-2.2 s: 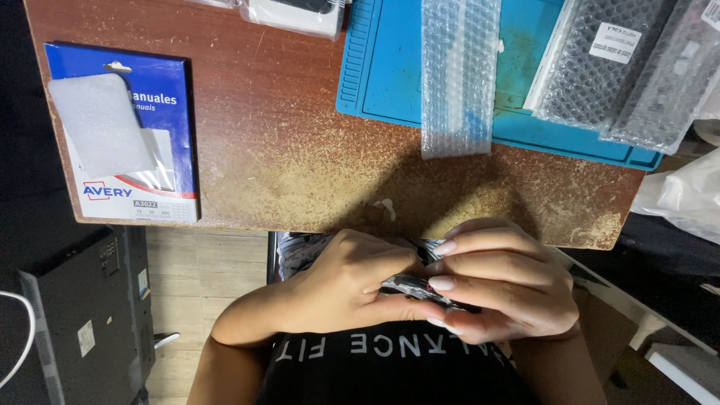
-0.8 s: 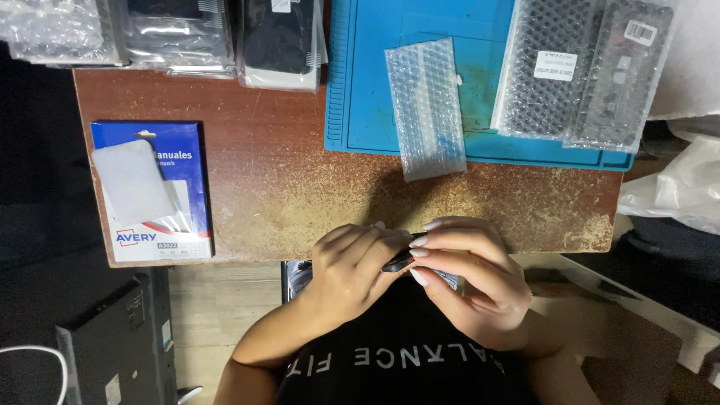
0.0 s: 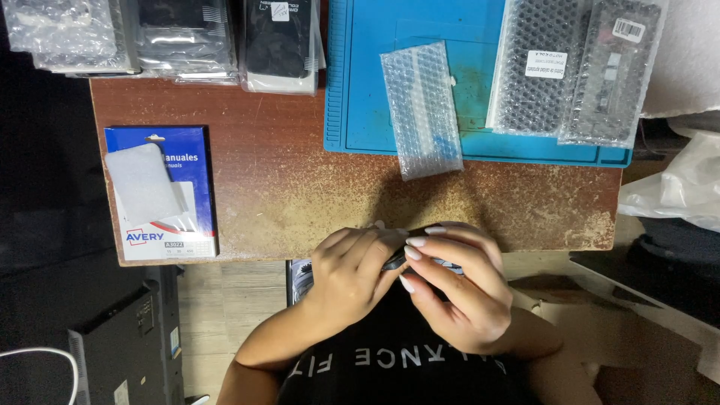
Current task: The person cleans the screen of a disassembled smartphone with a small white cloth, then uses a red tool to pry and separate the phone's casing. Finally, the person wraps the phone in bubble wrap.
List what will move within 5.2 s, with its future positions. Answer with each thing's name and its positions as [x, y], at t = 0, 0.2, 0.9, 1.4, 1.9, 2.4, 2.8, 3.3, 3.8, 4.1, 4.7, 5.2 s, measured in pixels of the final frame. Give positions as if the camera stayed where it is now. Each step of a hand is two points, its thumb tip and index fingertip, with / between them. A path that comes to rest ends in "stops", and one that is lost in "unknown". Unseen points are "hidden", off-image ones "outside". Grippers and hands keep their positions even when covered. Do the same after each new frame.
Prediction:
disassembled black smartphone: [405, 247] [406, 237] [406, 254] [408, 251] [412, 255] [414, 253] [416, 255] [422, 258] [423, 261] stops
left hand: [409, 262]/[403, 238] [407, 250]/[395, 234] [426, 263]/[408, 251] [430, 259]/[407, 249] [432, 263]/[414, 247] [433, 257]/[418, 250] [432, 262]/[417, 247] [434, 266]/[424, 250] [435, 268]/[428, 251] [436, 271]/[427, 255] stops
right hand: [410, 272]/[411, 255] [407, 270]/[409, 242] [413, 257]/[421, 247] [418, 255]/[421, 246] [421, 255]/[434, 251] [426, 248]/[430, 253] [423, 256]/[431, 251] [432, 260]/[433, 256] [437, 269]/[434, 259] [440, 272]/[435, 262] [445, 274]/[437, 265] [441, 273]/[439, 266]

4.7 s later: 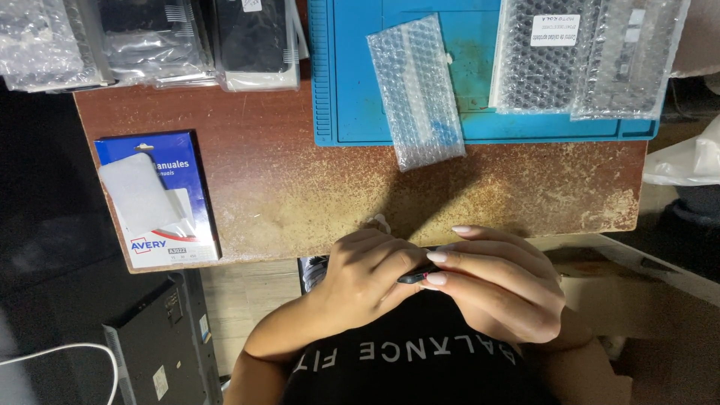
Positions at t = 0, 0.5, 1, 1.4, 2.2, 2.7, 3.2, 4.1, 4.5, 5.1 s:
disassembled black smartphone: [417, 273] [420, 273] [423, 273] [425, 257] [442, 212] [439, 215] [445, 272] [505, 206] [517, 199] [503, 230]
bubble wrap sleeve with long white label: [416, 92] [416, 92] [416, 92] [416, 92] [416, 92] [416, 92] [416, 92] [413, 94] [412, 137] [400, 157]
left hand: [430, 283]/[421, 262] [430, 283]/[422, 261] [428, 286]/[424, 261] [445, 271]/[423, 255] [386, 217]/[396, 202] [363, 205]/[387, 199] [399, 239]/[430, 234] [380, 155]/[456, 123] [409, 182]/[447, 113] [406, 214]/[449, 137]
right hand: [438, 284]/[429, 275] [432, 283]/[430, 277] [424, 281]/[448, 265] [436, 260]/[436, 248] [511, 189]/[514, 180] [565, 194]/[471, 199] [486, 283]/[419, 266] [505, 243]/[512, 202] [526, 238]/[532, 195] [522, 256]/[509, 223]

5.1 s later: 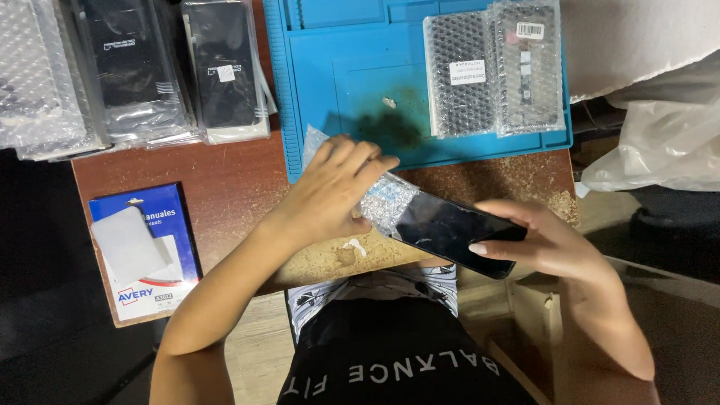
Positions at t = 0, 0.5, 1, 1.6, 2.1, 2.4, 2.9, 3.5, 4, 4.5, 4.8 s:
disassembled black smartphone: [456, 233] [465, 207] [462, 172] [438, 153] [423, 150] [428, 172] [409, 216] [432, 233] [411, 240] [416, 240] [395, 274]
bubble wrap sleeve with long white label: [360, 183] [363, 184] [385, 188] [364, 264] [379, 262] [392, 282] [387, 298] [395, 301] [393, 291] stops
left hand: [373, 232]/[395, 160] [397, 233]/[402, 151] [404, 234]/[413, 150] [361, 229]/[442, 249] [371, 209]/[445, 230] [364, 222]/[442, 233] [391, 265]/[435, 257] [382, 264]/[440, 258] [374, 259]/[439, 267] [377, 266]/[434, 264] [388, 264]/[416, 262]
right hand: [474, 252]/[460, 227] [483, 211]/[455, 185] [478, 138]/[436, 110] [459, 159]/[449, 109] [413, 201]/[417, 152] [423, 211]/[431, 164] [412, 252]/[408, 221] [435, 259]/[422, 238] [414, 221]/[417, 156] [428, 196]/[418, 177] [405, 224]/[389, 208]

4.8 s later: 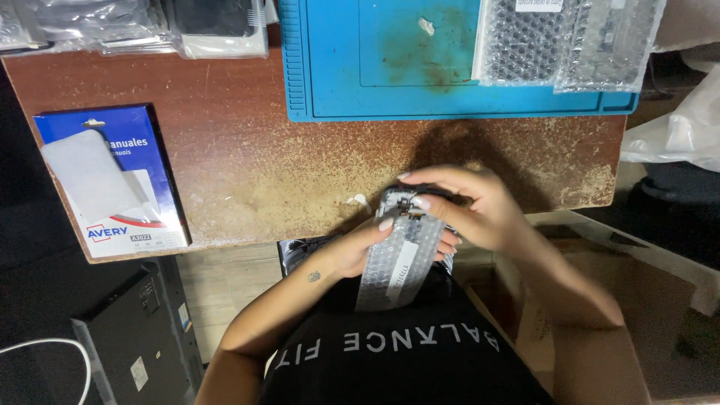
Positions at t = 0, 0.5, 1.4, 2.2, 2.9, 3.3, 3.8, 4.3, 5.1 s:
disassembled black smartphone: [403, 242] [402, 249] [415, 218] [403, 242] [414, 161] [419, 158] [351, 171] [360, 168] [348, 159]
bubble wrap sleeve with long white label: [399, 256] [398, 261] [411, 225] [400, 245] [408, 162] [401, 156] [331, 161] [347, 161] [340, 154]
left hand: [393, 225]/[423, 224] [395, 243]/[423, 235] [377, 219]/[440, 245] [371, 221]/[436, 246] [337, 178]/[349, 187] [316, 165]/[328, 190] [283, 170]/[301, 74] [353, 186]/[359, 108] [234, 118]/[256, 91]
right hand: [427, 192]/[411, 170] [428, 214]/[418, 203] [459, 160]/[454, 147] [432, 199]/[424, 185] [501, 149]/[498, 137] [505, 170]/[507, 150] [422, 205]/[409, 178] [413, 210]/[404, 187] [416, 205]/[414, 170]

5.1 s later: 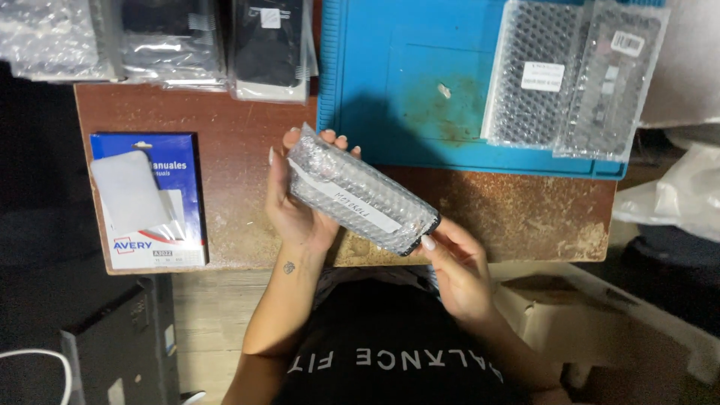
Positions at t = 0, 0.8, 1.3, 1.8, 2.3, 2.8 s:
disassembled black smartphone: [367, 197] [376, 205] [367, 195] [355, 191] [363, 172] [365, 174]
bubble wrap sleeve with long white label: [360, 191] [368, 201] [356, 184] [346, 183] [357, 167] [362, 171]
left hand: [272, 153]/[295, 132] [309, 174]/[313, 149] [354, 187]/[357, 151] [381, 206]/[387, 180] [390, 197]/[401, 181] [393, 206]/[391, 190]
right hand: [424, 244]/[424, 211] [420, 232]/[421, 204] [404, 247]/[411, 209] [399, 237]/[401, 222] [402, 231]/[419, 218] [419, 219]/[414, 210]

